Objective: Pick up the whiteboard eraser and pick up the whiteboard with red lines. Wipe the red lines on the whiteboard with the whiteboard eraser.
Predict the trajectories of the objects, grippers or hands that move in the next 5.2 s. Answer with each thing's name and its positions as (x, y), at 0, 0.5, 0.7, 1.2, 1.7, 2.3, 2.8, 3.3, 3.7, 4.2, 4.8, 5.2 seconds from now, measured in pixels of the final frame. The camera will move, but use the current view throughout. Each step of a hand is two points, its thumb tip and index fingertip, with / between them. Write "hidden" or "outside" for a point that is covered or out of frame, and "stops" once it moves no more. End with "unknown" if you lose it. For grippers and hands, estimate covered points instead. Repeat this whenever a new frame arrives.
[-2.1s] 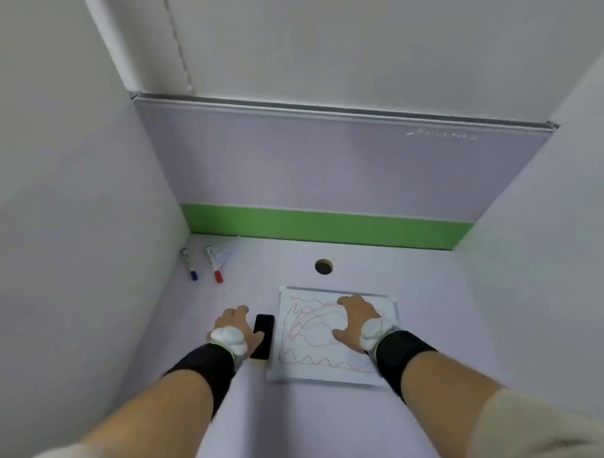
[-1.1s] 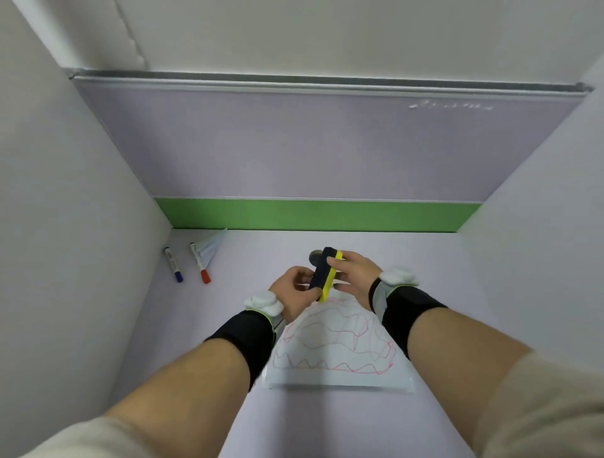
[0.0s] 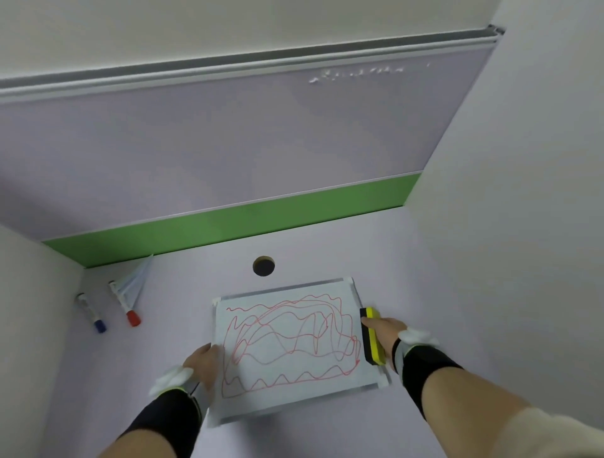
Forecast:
yellow and black whiteboard eraser: (372, 336) (391, 202) (417, 118) outside outside outside outside outside outside outside outside outside
small metal-framed whiteboard: (293, 348) (263, 221) (249, 127) (255, 39) (339, 19) outside outside (280, 8) (268, 0) outside outside outside
left hand: (213, 350)/(220, 353) (151, 234)/(163, 237) (81, 138)/(109, 147) outside/(37, 21) (87, 5)/(133, 19) outside outside/(76, 9) outside/(52, 18) outside outside outside outside
right hand: (361, 318)/(368, 329) (375, 180)/(386, 181) (401, 87)/(416, 89) outside outside outside (126, 10)/outside outside outside outside outside outside

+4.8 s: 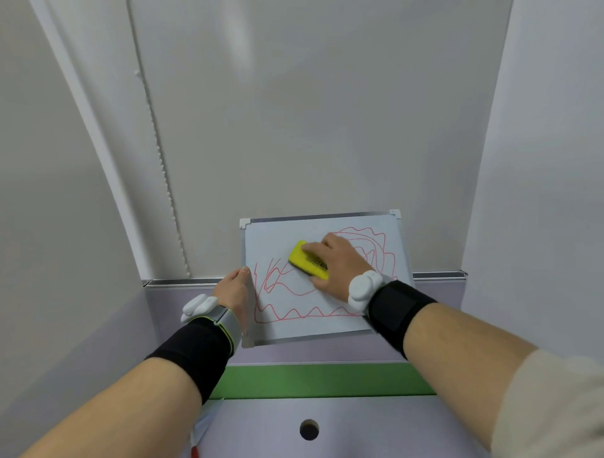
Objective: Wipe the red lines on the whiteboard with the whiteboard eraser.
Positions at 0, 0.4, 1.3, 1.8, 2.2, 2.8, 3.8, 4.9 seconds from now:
yellow and black whiteboard eraser: (309, 261) (320, 249) (360, 229) (342, 235) (347, 234) (360, 217) (365, 226) (281, 256)
small metal-framed whiteboard: (326, 276) (324, 274) (318, 269) (318, 269) (316, 263) (317, 259) (308, 258) (336, 256)
left hand: (246, 272)/(255, 280) (245, 269)/(254, 275) (238, 261)/(242, 261) (237, 262)/(246, 266) (246, 266)/(248, 260) (240, 266)/(247, 259) (233, 261)/(239, 256) (260, 259)/(267, 253)
right hand: (312, 277)/(306, 248) (321, 265)/(318, 236) (358, 245)/(363, 219) (341, 250)/(343, 221) (345, 249)/(346, 219) (357, 231)/(362, 204) (359, 241)/(367, 213) (287, 271)/(275, 243)

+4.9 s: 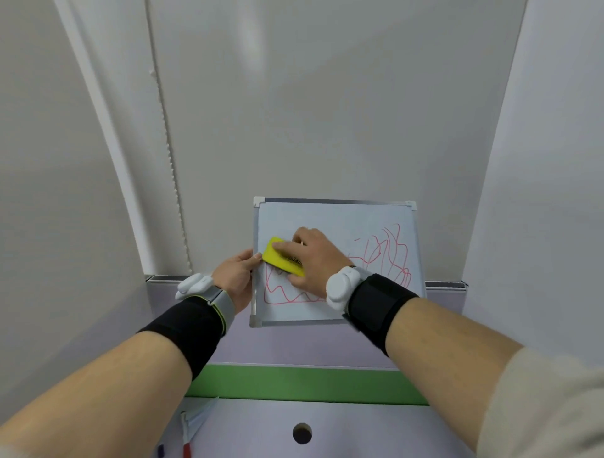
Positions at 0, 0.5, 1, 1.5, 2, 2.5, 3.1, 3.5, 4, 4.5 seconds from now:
yellow and black whiteboard eraser: (283, 257) (285, 252) (278, 282) (306, 256) (304, 281) (330, 256) (344, 253) (315, 264) (382, 229) (382, 229)
small metal-framed whiteboard: (337, 260) (336, 263) (335, 258) (331, 257) (326, 259) (321, 258) (318, 255) (324, 251) (318, 260) (317, 259)
left hand: (262, 259)/(269, 254) (260, 262)/(268, 256) (258, 258)/(266, 252) (258, 257)/(265, 251) (253, 258)/(258, 252) (247, 257)/(251, 252) (246, 254)/(250, 248) (250, 251)/(255, 246) (241, 256)/(247, 251) (243, 254)/(249, 250)
right hand: (288, 273)/(278, 244) (288, 266)/(278, 237) (285, 299)/(270, 271) (305, 272)/(302, 242) (308, 297)/(298, 269) (330, 269)/(325, 240) (341, 265)/(341, 236) (314, 278)/(310, 247) (376, 240)/(388, 213) (374, 241)/(386, 213)

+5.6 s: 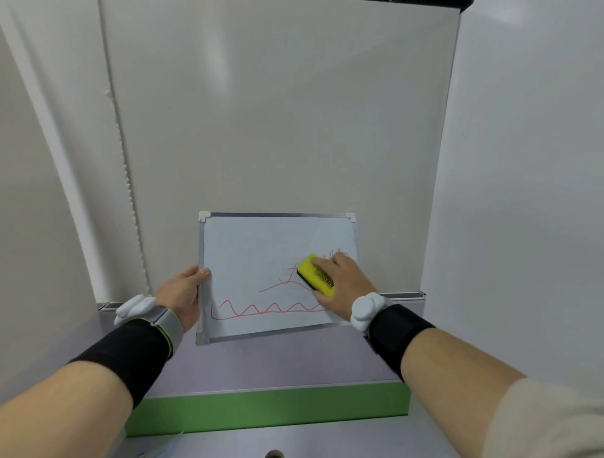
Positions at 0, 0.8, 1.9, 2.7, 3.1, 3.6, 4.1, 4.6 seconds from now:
yellow and black whiteboard eraser: (316, 275) (336, 255) (322, 268) (351, 259) (344, 256) (306, 269) (272, 290) (269, 299)
right hand: (314, 292)/(313, 261) (332, 268)/(339, 240) (318, 281)/(323, 252) (344, 271)/(355, 246) (338, 268)/(348, 240) (302, 282)/(310, 250) (271, 307)/(271, 270) (267, 317)/(266, 281)

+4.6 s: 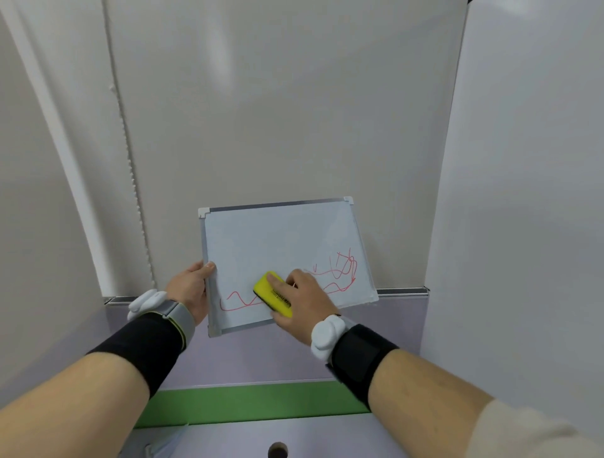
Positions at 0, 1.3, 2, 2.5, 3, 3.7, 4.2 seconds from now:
yellow and black whiteboard eraser: (273, 294) (302, 290) (346, 265) (355, 271) (343, 276) (335, 279) (349, 283)
small metal-framed whiteboard: (285, 263) (276, 263) (267, 261) (273, 259) (269, 260) stops
left hand: (213, 267)/(217, 262) (203, 268)/(207, 263) (197, 267)/(201, 262) (203, 264)/(207, 259) (197, 264)/(202, 258) stops
right hand: (272, 311)/(270, 275) (301, 306)/(299, 272) (342, 278)/(348, 248) (352, 282)/(358, 252) (339, 289)/(344, 259) (333, 294)/(336, 263) (346, 296)/(351, 265)

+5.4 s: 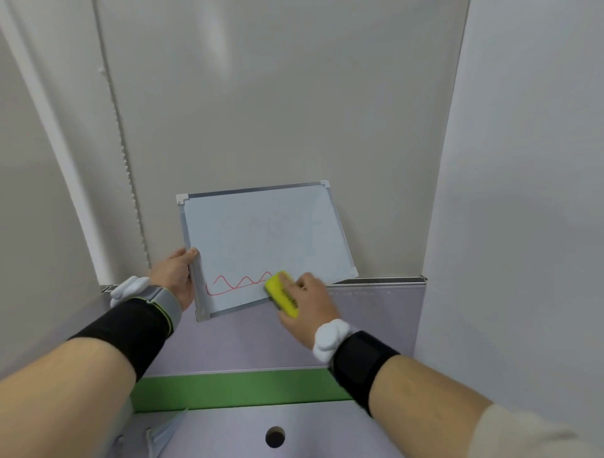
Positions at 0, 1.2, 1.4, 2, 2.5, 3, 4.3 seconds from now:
yellow and black whiteboard eraser: (281, 294) (292, 263) (254, 296) (264, 274) (277, 254) (250, 274) (338, 251)
small metal-framed whiteboard: (265, 246) (274, 241) (281, 244) (285, 234) (290, 236) (290, 235) (286, 246)
left hand: (196, 254)/(200, 250) (201, 250)/(205, 245) (209, 250)/(214, 245) (212, 242)/(211, 239) (215, 244)/(222, 237) (216, 241)/(224, 236) (213, 248)/(220, 242)
right hand: (279, 309)/(281, 273) (289, 277)/(292, 243) (254, 314)/(249, 276) (266, 287)/(260, 252) (275, 268)/(276, 233) (253, 290)/(246, 253) (335, 263)/(343, 231)

